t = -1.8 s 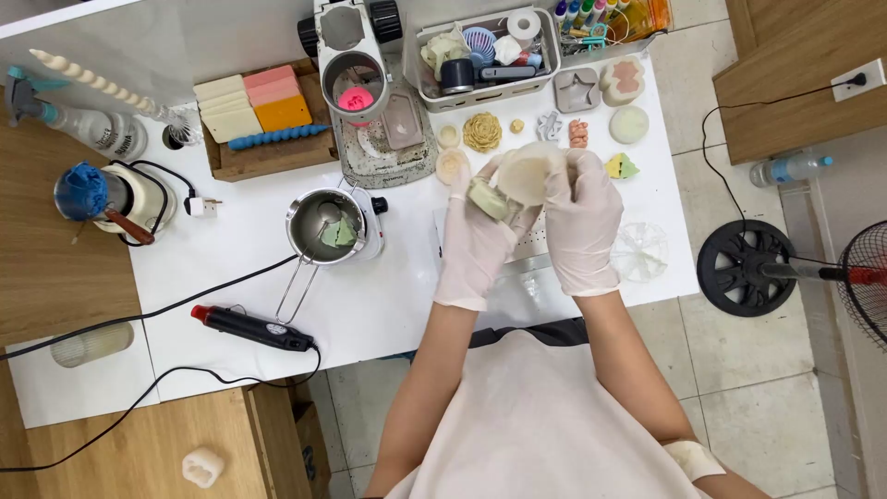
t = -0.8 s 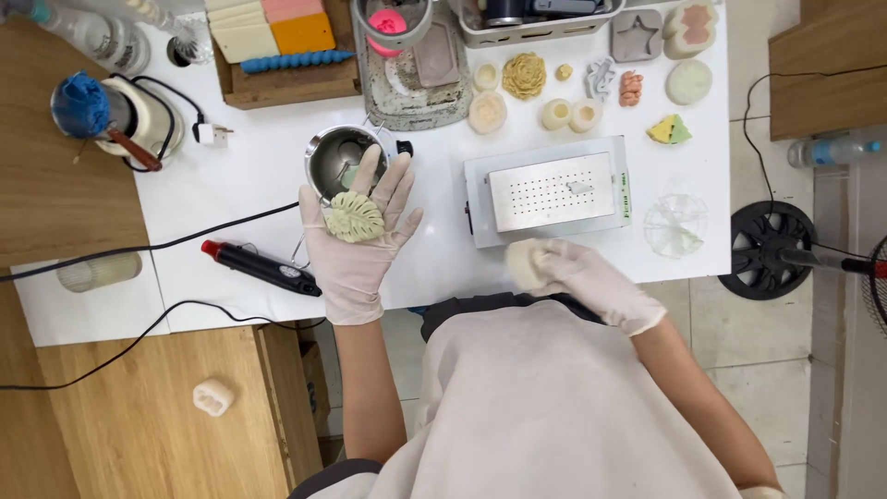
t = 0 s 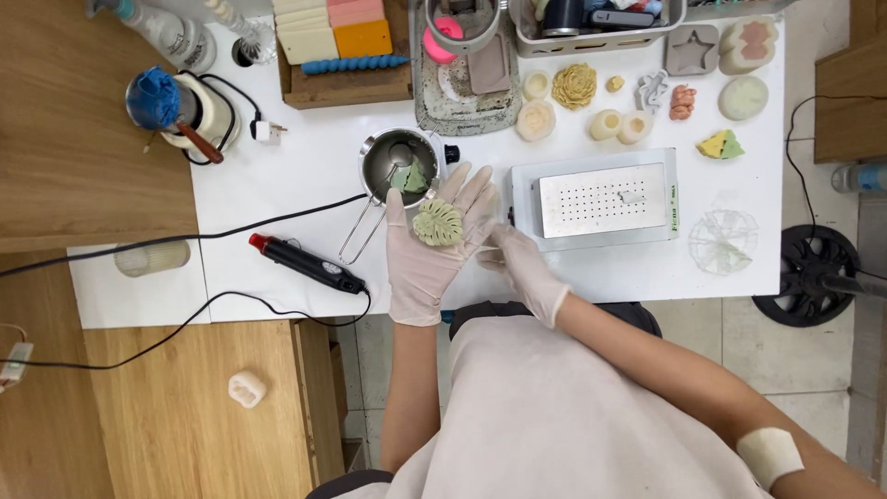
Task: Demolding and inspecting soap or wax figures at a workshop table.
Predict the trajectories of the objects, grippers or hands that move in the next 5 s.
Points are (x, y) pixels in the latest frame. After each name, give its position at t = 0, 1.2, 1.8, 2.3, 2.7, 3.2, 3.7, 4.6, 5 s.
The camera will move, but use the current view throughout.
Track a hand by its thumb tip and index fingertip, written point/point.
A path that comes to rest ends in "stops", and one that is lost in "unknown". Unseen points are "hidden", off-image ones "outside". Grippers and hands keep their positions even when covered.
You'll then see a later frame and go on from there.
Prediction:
small green wax leaf: (437, 222) (823, 181) (780, 149) (796, 165) stops
round translucent silicone mold: (743, 97) (743, 97) (743, 97) (752, 114) (872, 86) (780, 146) (750, 205) (780, 224) (746, 194)
large green scalloped wax leaf: (744, 97) (744, 97) (744, 97) (752, 113) (871, 86) (781, 147) (751, 203) (781, 222) (745, 195)
left hand: (387, 189)/(466, 168) (633, 217)/(618, 217) outside outside (742, 128)/(699, 83) (724, 144)/(709, 109) (692, 166)/(687, 156) (733, 182)/(730, 178) (691, 151)/(687, 146)
right hand: (494, 226)/(482, 225) (766, 193)/(823, 163) (738, 175)/(791, 137) (714, 132)/(768, 101) (777, 117)/outside (726, 206)/(885, 93) (799, 168)/(757, 186) (842, 167)/(785, 184) (787, 161)/(749, 177)

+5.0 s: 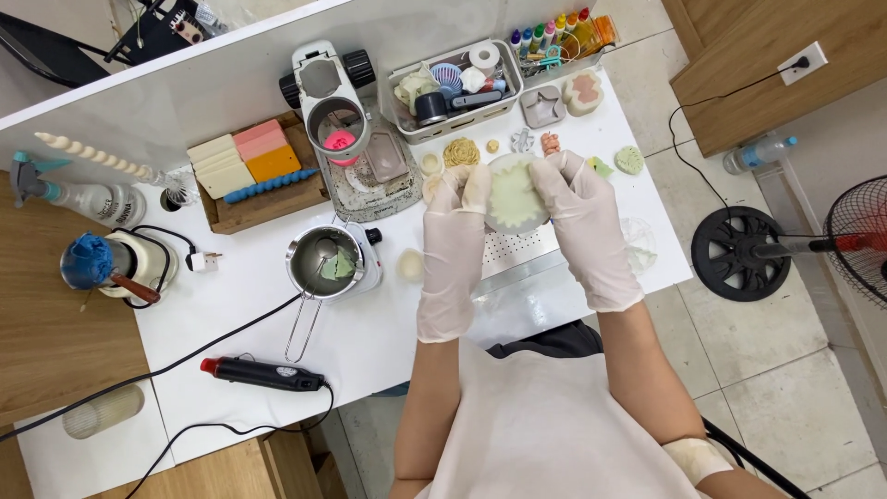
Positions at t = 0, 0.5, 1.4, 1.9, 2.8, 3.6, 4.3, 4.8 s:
round translucent silicone mold: (516, 194) (518, 203) (508, 184) (513, 191) (515, 179) (510, 176) (511, 175) (512, 212)
large green scalloped wax leaf: (516, 195) (518, 201) (508, 182) (513, 192) (515, 178) (510, 177) hidden hidden
left hand: (482, 175)/(488, 172) (475, 167)/(499, 168) (511, 184)/(494, 164) (491, 168)/(503, 164) (483, 170)/(500, 162) (476, 162)/(492, 154) (468, 169)/(504, 173) (516, 224)/(499, 187)
right hand: (539, 163)/(530, 182) (554, 161)/(536, 171) (546, 153)/(529, 164) (550, 157)/(537, 172) (560, 153)/(531, 165) (559, 153)/(532, 166) (533, 189)/(539, 160) (538, 216)/(535, 194)

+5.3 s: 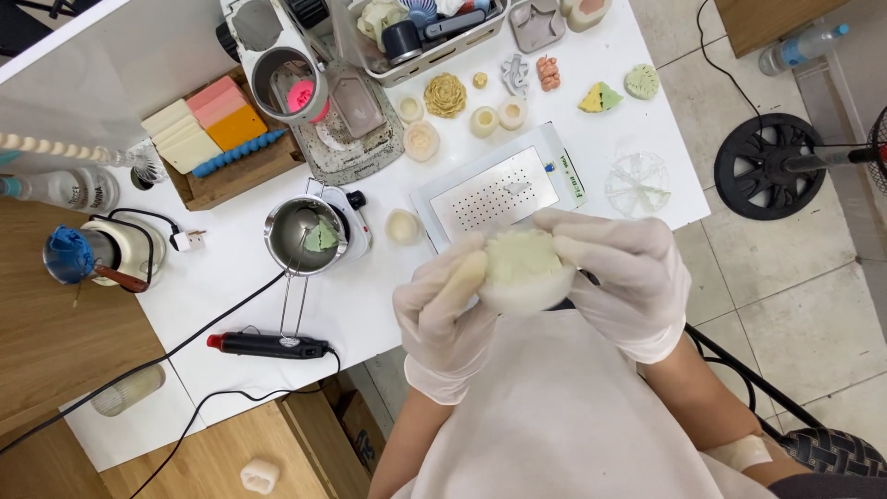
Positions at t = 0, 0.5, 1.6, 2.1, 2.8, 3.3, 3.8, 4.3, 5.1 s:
round translucent silicone mold: (524, 277) (543, 340) (523, 308) (508, 303) (506, 296) (506, 291) (502, 284) (495, 280) (490, 274)
large green scalloped wax leaf: (523, 256) (539, 327) (524, 315) (498, 275) (506, 290) (504, 288) (495, 278) (489, 271) (484, 268)
left hand: (510, 285)/(488, 257) (469, 347)/(456, 324) (455, 332)/(443, 279) (505, 310)/(468, 272) (485, 347)/(491, 341) (481, 365)/(497, 316) (474, 351)/(496, 323) (483, 331)/(469, 324) (492, 329)/(471, 318)
right hand: (548, 262)/(560, 237) (620, 331)/(595, 293) (579, 346)/(582, 317) (515, 315)/(551, 256) (539, 313)/(565, 308) (550, 313)/(561, 299) (517, 315)/(556, 314) (519, 288)/(542, 297) (515, 273)/(551, 280)

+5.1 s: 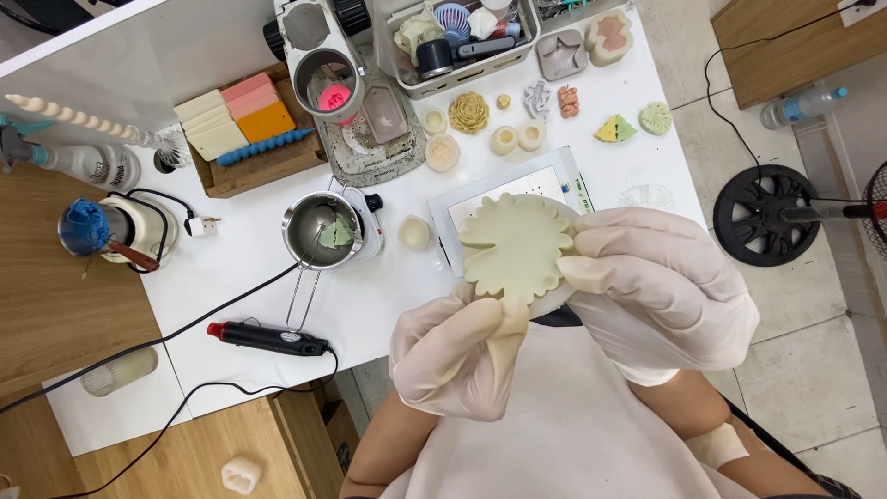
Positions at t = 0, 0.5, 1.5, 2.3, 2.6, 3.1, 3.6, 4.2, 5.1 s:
round translucent silicone mold: (520, 255) (531, 287) (506, 207) (546, 214) (546, 214) (546, 214) (546, 214) (556, 211) (535, 213)
large green scalloped wax leaf: (516, 247) (532, 288) (505, 208) (548, 214) (548, 214) (548, 214) (548, 214) (556, 209) (525, 228)
left hand: (514, 312)/(499, 294) (540, 375)/(410, 204) (481, 221)/(465, 190) (623, 293)/(604, 278) (615, 324)/(624, 324) (339, 153)/(347, 85) (419, 127)/(426, 88) (546, 195)/(534, 184) (484, 186)/(522, 183)
right hand: (543, 256)/(582, 257) (576, 325)/(576, 313) (536, 194)/(517, 182) (717, 116)/(626, 51) (754, 110)/(669, 31) (423, 315)/(449, 273) (448, 309)/(460, 303) (576, 202)/(565, 193) (552, 233)/(546, 203)

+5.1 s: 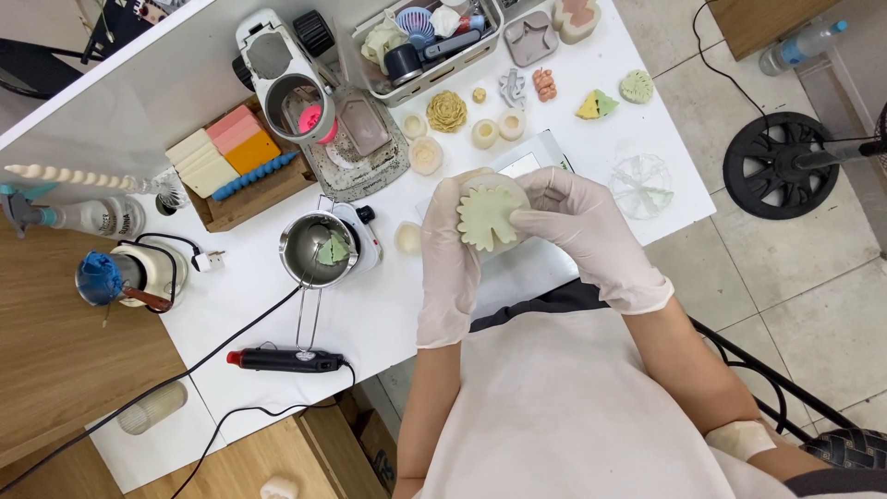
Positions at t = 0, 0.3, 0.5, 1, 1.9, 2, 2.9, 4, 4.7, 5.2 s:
round translucent silicone mold: (493, 202) (502, 207) (498, 209) (510, 216) (506, 183) (506, 186) (514, 198) (489, 196) (503, 190) (502, 192)
large green scalloped wax leaf: (489, 218) (496, 238) (493, 246) (509, 252) (506, 193) (507, 197) (537, 210) (513, 205) (527, 209) (528, 214)
left hand: (445, 182)/(484, 174) (447, 188)/(497, 187) (450, 194)/(497, 197) (465, 202)/(503, 191) (463, 180)/(481, 168) (460, 183)/(478, 177) (483, 195)/(499, 208) (479, 203)/(479, 210) (493, 201)/(489, 205) (491, 206)/(493, 206)
right hand: (517, 220)/(509, 191) (538, 229)/(526, 210) (534, 230)/(519, 209) (549, 227)/(531, 198) (557, 172)/(521, 167) (549, 172)/(519, 166) (531, 198)/(546, 171) (533, 177)/(516, 186) (527, 209)/(520, 199) (532, 213)/(519, 199)

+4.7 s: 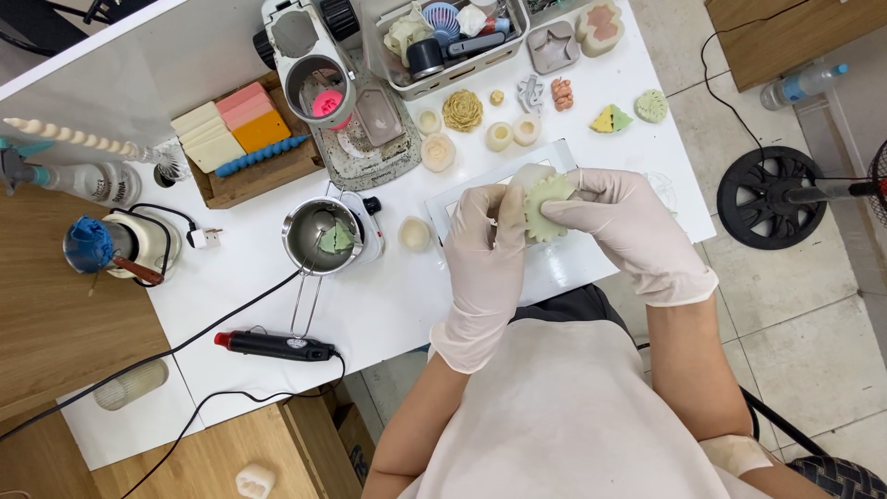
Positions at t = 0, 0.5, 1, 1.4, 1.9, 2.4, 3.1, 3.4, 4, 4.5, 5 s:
round translucent silicone mold: (532, 186) (532, 187) (536, 187) (541, 187) (544, 185) (545, 186) (512, 196) (456, 187) (405, 240) (463, 245) (562, 236)
large green scalloped wax leaf: (549, 208) (548, 214) (551, 215) (555, 217) (557, 216) (559, 218) (565, 207) (572, 174) (506, 186) (508, 194) (508, 194)
left hand: (520, 196)/(513, 200) (517, 201)/(517, 202) (522, 201)/(524, 204) (527, 202)/(529, 205) (533, 199)/(532, 198) (534, 198)/(532, 201) (486, 187)/(488, 192) (412, 180)/(435, 182) (368, 239)/(388, 236) (429, 233)/(447, 239) (514, 243)/(526, 246)
right hand: (550, 208)/(541, 199) (553, 213)/(540, 199) (558, 215)/(546, 201) (563, 216)/(549, 202) (565, 215)/(552, 201) (567, 216)/(554, 203) (573, 207)/(558, 197) (576, 169)/(561, 162) (501, 197)/(497, 177) (537, 230)/(563, 173) (543, 259)/(568, 198)

